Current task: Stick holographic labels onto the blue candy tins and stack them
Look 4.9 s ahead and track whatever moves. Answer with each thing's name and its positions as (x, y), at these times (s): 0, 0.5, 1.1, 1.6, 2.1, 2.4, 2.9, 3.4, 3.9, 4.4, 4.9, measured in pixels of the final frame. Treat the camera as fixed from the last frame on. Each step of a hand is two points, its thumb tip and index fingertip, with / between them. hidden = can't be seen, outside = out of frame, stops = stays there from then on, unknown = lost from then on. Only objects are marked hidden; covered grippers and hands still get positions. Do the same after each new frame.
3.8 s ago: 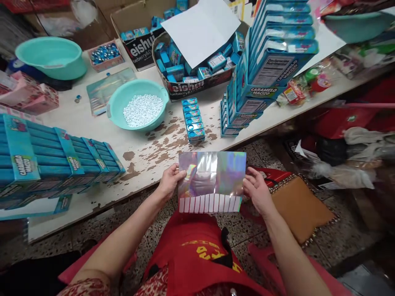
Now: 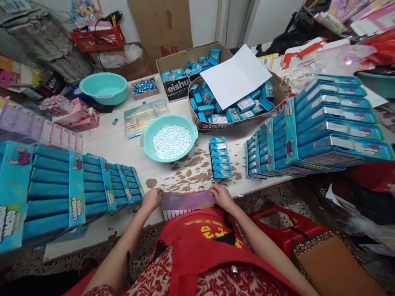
holographic label sheet: (188, 203) (187, 196) (185, 195) (188, 195) (188, 195) (188, 195) (188, 195) (188, 196) (185, 197) stops
holographic label strip: hidden hidden (204, 185) (218, 175) (218, 172) (218, 172) stops
left hand: (165, 190)/(166, 193) (201, 186)/(202, 189) (200, 184)/(202, 187) (216, 179)/(216, 180) (213, 174)/(211, 177) (213, 174)/(213, 174) (211, 177)/(212, 177) (201, 183)/(199, 182) (197, 186)/(199, 187) stops
right hand: (211, 190)/(209, 193) (212, 185)/(209, 180) (212, 193)/(211, 197) (224, 175)/(227, 180) (224, 171)/(225, 175) (224, 171)/(226, 175) (226, 169)/(233, 169) (233, 178)/(236, 177) (204, 191)/(201, 183) (202, 190)/(200, 182) (206, 189)/(205, 191)

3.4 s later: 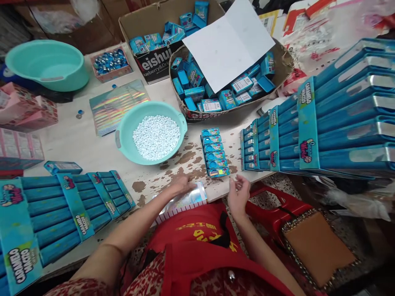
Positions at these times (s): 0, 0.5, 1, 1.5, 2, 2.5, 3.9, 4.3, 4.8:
holographic label strip: hidden hidden hidden (196, 189) (211, 174) (215, 163) stops
left hand: (195, 184)/(192, 182) (190, 186)/(192, 187) (191, 186)/(193, 187) (189, 183)/(192, 184) (208, 177)/(209, 182) (207, 164)/(206, 160) (186, 187)/(187, 187) stops
right hand: (230, 179)/(233, 175) (199, 191)/(195, 183) (196, 191)/(194, 182) (200, 192)/(200, 194) (217, 173)/(217, 174) (220, 161)/(226, 159) (195, 195)/(193, 193) (193, 194)/(189, 185) (196, 190)/(197, 193)

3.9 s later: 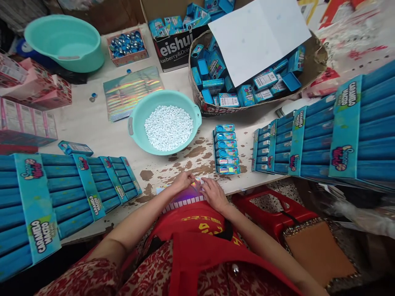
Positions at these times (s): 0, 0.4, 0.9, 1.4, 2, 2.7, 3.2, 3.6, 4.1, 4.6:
holographic label sheet: (183, 195) (183, 194) (184, 192) (190, 193) (190, 193) (185, 193) (182, 195) (192, 191) stops
holographic label strip: hidden hidden (202, 185) (222, 160) (226, 153) stops
holographic label strip: hidden hidden hidden hidden hidden hidden (194, 182) (212, 177) (227, 144) (228, 141)
left hand: (193, 180)/(194, 181) (194, 180)/(195, 181) (193, 178)/(195, 179) (216, 165)/(217, 167) (214, 155)/(214, 152) (189, 186)/(191, 185) (190, 181)/(190, 183) (205, 176)/(207, 172) (217, 145)/(218, 142) (214, 153)/(215, 150)
right hand: (202, 189)/(200, 187) (199, 188)/(196, 178) (204, 185)/(205, 187) (225, 161)/(226, 164) (231, 149)/(238, 146) (202, 182)/(198, 178) (196, 189)/(194, 186) (215, 178)/(215, 181) (231, 144)/(231, 146) (232, 140)/(237, 140)

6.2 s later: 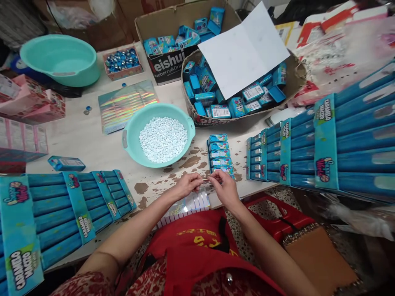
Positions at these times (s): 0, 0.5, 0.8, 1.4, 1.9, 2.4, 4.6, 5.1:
holographic label strip: (206, 180) (216, 143) (217, 145) (217, 146) (217, 146) (217, 146) hidden hidden
holographic label strip: hidden hidden hidden hidden (182, 196) (195, 186) hidden hidden
left hand: (204, 180)/(202, 186) (208, 143)/(211, 140) (207, 151)/(207, 144) (175, 203)/(173, 200) (176, 194)/(177, 197) (193, 186)/(194, 183) unknown
right hand: (209, 176)/(210, 179) (221, 143)/(222, 144) (221, 143)/(228, 140) (193, 187)/(189, 186) (184, 203)/(180, 198) (198, 185)/(199, 188) unknown

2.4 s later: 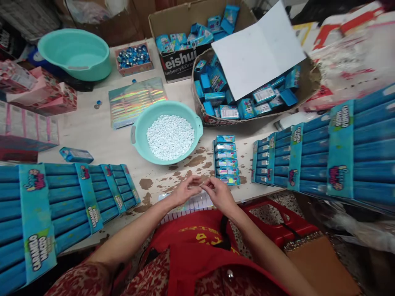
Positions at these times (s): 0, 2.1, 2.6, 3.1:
stack of blue candy tins: (226, 160) (226, 160) (225, 156) (228, 168)

